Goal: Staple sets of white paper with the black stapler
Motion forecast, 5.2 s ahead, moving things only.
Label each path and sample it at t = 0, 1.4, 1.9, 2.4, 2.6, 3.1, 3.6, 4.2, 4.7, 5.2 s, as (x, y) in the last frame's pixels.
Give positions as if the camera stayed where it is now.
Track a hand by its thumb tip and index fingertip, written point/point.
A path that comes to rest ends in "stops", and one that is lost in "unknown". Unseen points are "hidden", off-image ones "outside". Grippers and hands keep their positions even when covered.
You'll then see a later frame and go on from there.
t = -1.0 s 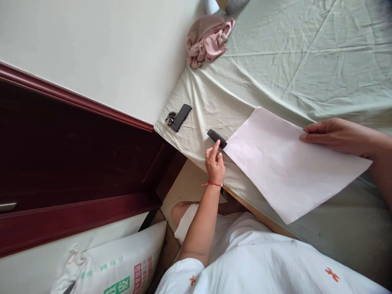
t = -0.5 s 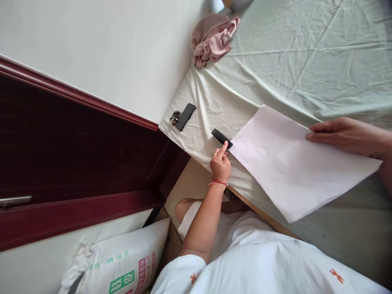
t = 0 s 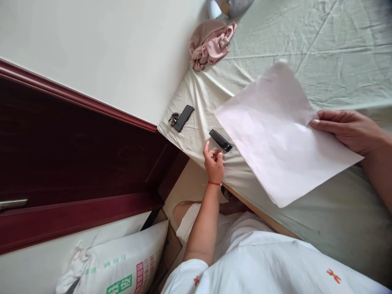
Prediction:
stack of white paper: (284, 136) (274, 146) (275, 144) (274, 146) (271, 150) (273, 148) (276, 148) (278, 145) (277, 148) (274, 156)
left hand: (220, 152)/(212, 142) (228, 158)/(226, 158) (230, 156)/(228, 156) (234, 158)/(232, 163) (234, 157)/(229, 165) (226, 158)/(217, 157) (226, 158)/(227, 156) (229, 158)/(223, 156) (227, 158)/(231, 158) (233, 158)/(229, 163)

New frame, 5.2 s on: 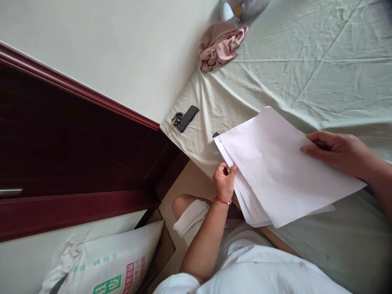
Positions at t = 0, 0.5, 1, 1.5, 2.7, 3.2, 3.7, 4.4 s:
stack of white paper: (281, 167) (279, 166) (281, 161) (280, 160) (274, 165) (272, 165) (272, 168) (234, 112)
left hand: (236, 165)/(232, 170) (231, 164)/(225, 159) (229, 163)/(231, 166) (230, 163)/(231, 171) (230, 163)/(231, 172) (232, 162)/(231, 172) (230, 162)/(230, 169) (205, 139)/(202, 132)

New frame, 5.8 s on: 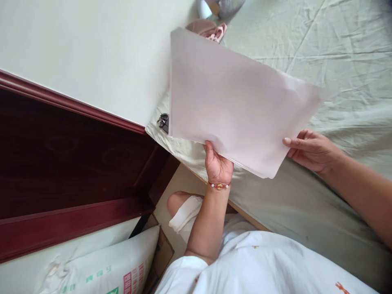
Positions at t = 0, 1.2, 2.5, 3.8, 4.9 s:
stack of white paper: (238, 106) (269, 168) (286, 179) (270, 167) (258, 157)
right hand: (280, 140)/(273, 131) (294, 165)/(274, 155) (294, 155)/(293, 154) (275, 144)/(277, 151) (273, 144)/(277, 148)

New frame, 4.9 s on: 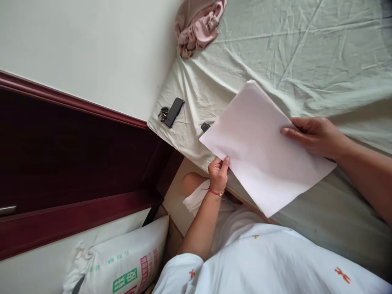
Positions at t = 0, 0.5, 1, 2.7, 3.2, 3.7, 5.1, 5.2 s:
stack of white paper: (263, 149) (268, 150) (267, 150) (267, 150) (269, 148) (269, 150) (265, 154) (265, 159)
left hand: (227, 157)/(228, 165) (219, 157)/(221, 163) (216, 155)/(216, 153) (223, 156)/(221, 159) (222, 156)/(210, 153) (225, 155)/(221, 153) stops
right hand: (280, 134)/(285, 138) (278, 138)/(279, 138) (280, 136)/(281, 137) (282, 135)/(283, 133) (283, 131)/(298, 132) (282, 131)/(298, 133) (280, 128)/(283, 130) (278, 132)/(281, 133)

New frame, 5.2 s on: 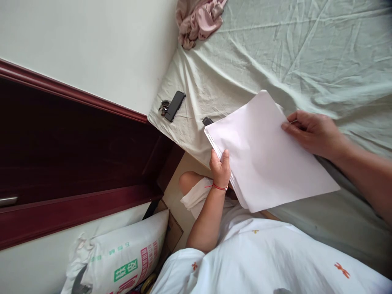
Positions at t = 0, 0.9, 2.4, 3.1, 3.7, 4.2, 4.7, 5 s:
stack of white paper: (267, 154) (226, 77) (269, 120) (264, 127) (281, 114) (262, 126) (323, 185) (297, 175)
left hand: (226, 150)/(224, 147) (195, 126)/(203, 116) (214, 151)/(213, 150) (219, 151)/(219, 145) (227, 163)/(225, 161) (222, 154)/(223, 148) (235, 168)/(231, 168) (232, 160)/(231, 156)
right hand: (282, 127)/(285, 128) (285, 140)/(273, 129) (279, 128)/(278, 114) (301, 114)/(297, 101) (292, 129)/(293, 112) (289, 118)/(289, 114) (304, 127)/(292, 120) (294, 131)/(297, 138)

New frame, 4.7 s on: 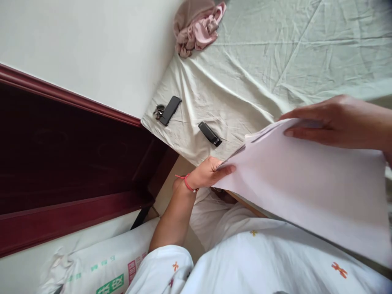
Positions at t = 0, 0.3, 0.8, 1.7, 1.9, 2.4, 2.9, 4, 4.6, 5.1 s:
stack of white paper: (309, 184) (287, 176) (272, 163) (268, 156) (268, 157) (264, 157) stops
left hand: (231, 170)/(227, 170) (228, 163)/(226, 159) (215, 148)/(207, 143) (210, 153)/(215, 137) (214, 160)/(208, 145) (214, 165)/(215, 154) (215, 165)/(215, 154) (215, 167)/(223, 162) (214, 167)/(221, 164) (212, 167)/(220, 163)
right hand: (292, 132)/(281, 126) (284, 136)/(286, 143) (277, 135)/(281, 139) (280, 134)/(283, 141) (280, 137)/(287, 143) (281, 139)/(288, 145) (282, 139)/(290, 144) (281, 137)/(287, 140) stops

